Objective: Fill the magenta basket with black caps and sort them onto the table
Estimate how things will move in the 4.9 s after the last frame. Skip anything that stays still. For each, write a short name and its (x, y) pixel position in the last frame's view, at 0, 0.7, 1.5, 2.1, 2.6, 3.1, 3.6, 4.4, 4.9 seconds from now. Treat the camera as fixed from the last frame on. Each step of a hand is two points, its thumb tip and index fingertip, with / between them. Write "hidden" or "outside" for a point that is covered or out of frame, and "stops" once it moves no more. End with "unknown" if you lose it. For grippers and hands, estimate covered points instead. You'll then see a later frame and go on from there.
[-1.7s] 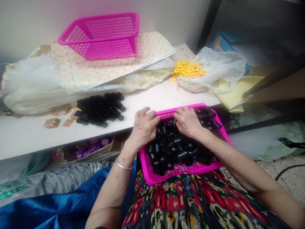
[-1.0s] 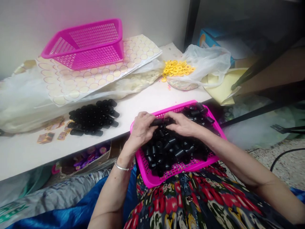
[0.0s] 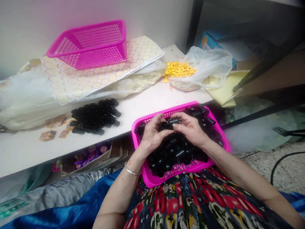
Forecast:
black plastic cap: (164, 125) (155, 128) (111, 122) hidden hidden hidden hidden hidden hidden
black plastic cap: hidden hidden hidden hidden hidden hidden hidden (163, 131) (171, 135)
black plastic cap: hidden hidden hidden hidden hidden hidden hidden (175, 127) (184, 132)
left hand: (174, 131)/(166, 117) (162, 130)/(156, 120) (118, 119)/(112, 123) (122, 115)/(125, 109) (116, 112)/(118, 108) (132, 113)/(132, 111) (145, 141)/(154, 133) (170, 136)/(167, 124) (178, 140)/(178, 129)
right hand: (173, 126)/(171, 118) (156, 147)/(157, 116) (167, 136)/(165, 126) (170, 136)/(167, 127) (171, 137)/(169, 128) (177, 133)/(175, 128) (164, 131)/(159, 131) (178, 135)/(172, 123) (185, 135)/(178, 130)

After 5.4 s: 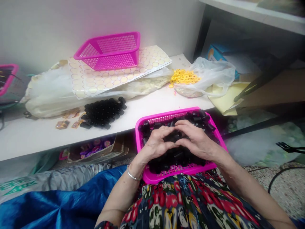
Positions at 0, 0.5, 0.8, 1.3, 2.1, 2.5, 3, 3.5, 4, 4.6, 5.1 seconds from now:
black plastic cap: (171, 136) (126, 124) (116, 120) (118, 121) (118, 121) (118, 121) (118, 121) (118, 121) (118, 121) hidden hidden
black plastic cap: hidden hidden hidden hidden (154, 129) (162, 129) (160, 130) (158, 130) (126, 125) (115, 121) (116, 120)
left hand: (180, 145)/(181, 132) (134, 125)/(129, 121) (122, 120)/(118, 119) (142, 127)/(139, 124) (161, 133)/(157, 124) (169, 136)/(162, 121) (168, 137)/(161, 121) (168, 136)/(161, 121) (135, 125)/(128, 122) (120, 124)/(112, 119) (121, 123)/(116, 120)
right hand: (180, 140)/(173, 134) (170, 135)/(172, 131) (162, 128)/(160, 128) (150, 127)/(149, 128) (163, 125)/(161, 121) (168, 125)/(167, 116) (166, 126)/(168, 117) (163, 131)/(161, 123) (164, 130)/(162, 120) (166, 136)/(160, 134) (168, 138)/(165, 138)

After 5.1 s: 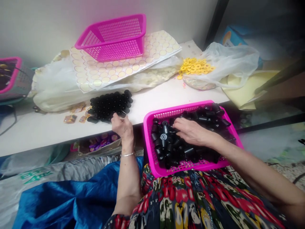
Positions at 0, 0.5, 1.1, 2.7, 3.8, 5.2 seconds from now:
black plastic cap: hidden hidden (175, 132) (119, 119) (123, 117) (123, 117)
black plastic cap: hidden hidden hidden hidden (165, 125) (189, 134)
black plastic cap: hidden hidden hidden hidden (182, 122) (200, 135)
left hand: (127, 117)/(122, 114) (168, 143)/(165, 139) (171, 136)/(170, 128) (124, 118)/(122, 119) (170, 130)/(170, 126) (199, 143)/(197, 137)
right hand: (179, 133)/(175, 133) (186, 133)/(183, 130) (186, 137)/(180, 132) (183, 125)/(180, 124) (184, 127)/(181, 118) (201, 141)/(199, 131)

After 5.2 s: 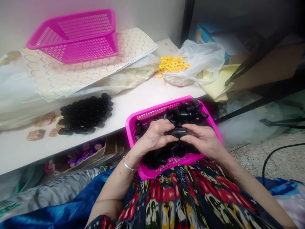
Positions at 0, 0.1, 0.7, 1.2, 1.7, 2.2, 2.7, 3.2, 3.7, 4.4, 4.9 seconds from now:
black plastic cap: (171, 132) (174, 132) (102, 128) (99, 126) hidden hidden hidden hidden hidden hidden hidden
black plastic cap: hidden hidden hidden hidden hidden (156, 130) (157, 130) (159, 130) (106, 124) (97, 128) (97, 129)
left hand: (180, 139)/(178, 134) (180, 138)/(180, 132) (109, 126)/(105, 127) (106, 124)/(102, 128) (153, 138)/(155, 137) (162, 135)/(162, 128) (163, 137)/(164, 130) (169, 136)/(169, 127) (115, 121)/(107, 120) (105, 127)/(98, 129) (161, 145)/(161, 142)
right hand: (182, 137)/(180, 128) (179, 137)/(178, 125) (178, 133)/(177, 124) (166, 125)/(166, 125) (168, 126)/(165, 125) (170, 129)/(166, 129) (171, 129)/(167, 131) (164, 133)/(165, 127) (172, 121)/(174, 121) (167, 148)/(166, 148) (173, 142)/(174, 141)

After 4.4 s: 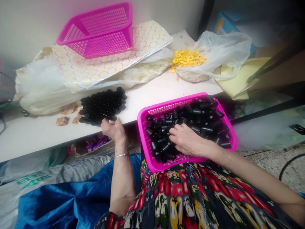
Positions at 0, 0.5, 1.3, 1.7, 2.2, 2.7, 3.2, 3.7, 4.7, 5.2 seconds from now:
black plastic cap: hidden hidden hidden hidden hidden hidden hidden hidden (187, 128) (191, 137)
black plastic cap: hidden hidden hidden hidden hidden hidden hidden (195, 130) (201, 127) hidden
left hand: (118, 119)/(112, 119) (171, 140)/(171, 138) (178, 140)/(174, 133) (179, 140)/(176, 135) (180, 140)/(184, 132) unknown
right hand: (177, 144)/(176, 144) (183, 138)/(184, 137) (186, 134)/(182, 128) (185, 135)/(179, 129) (176, 146)/(175, 127) (184, 150)/(183, 149) (182, 147)/(183, 149) (199, 130)/(193, 123) (207, 131)/(201, 124) (189, 141)/(190, 134)

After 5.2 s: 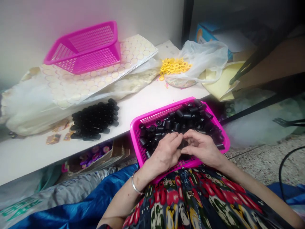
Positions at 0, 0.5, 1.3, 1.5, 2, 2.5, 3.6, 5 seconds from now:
black plastic cap: (183, 144) (122, 124) (110, 131) (111, 129) (113, 130) (113, 130) (113, 130) hidden
black plastic cap: hidden hidden hidden hidden hidden hidden (165, 139) (107, 137)
left hand: (182, 149)/(187, 140) (128, 125)/(125, 121) (116, 130)/(110, 129) (116, 130)/(109, 128) (141, 133)/(142, 132) (147, 149)/(149, 145) (173, 145)/(169, 136) (112, 133)/(106, 134)
right hand: (181, 148)/(181, 140) (164, 129)/(164, 129) (157, 127)/(156, 126) (157, 127)/(156, 126) (159, 127)/(158, 126) (161, 145)/(160, 143) (177, 127)/(172, 122) (175, 125)/(175, 123)

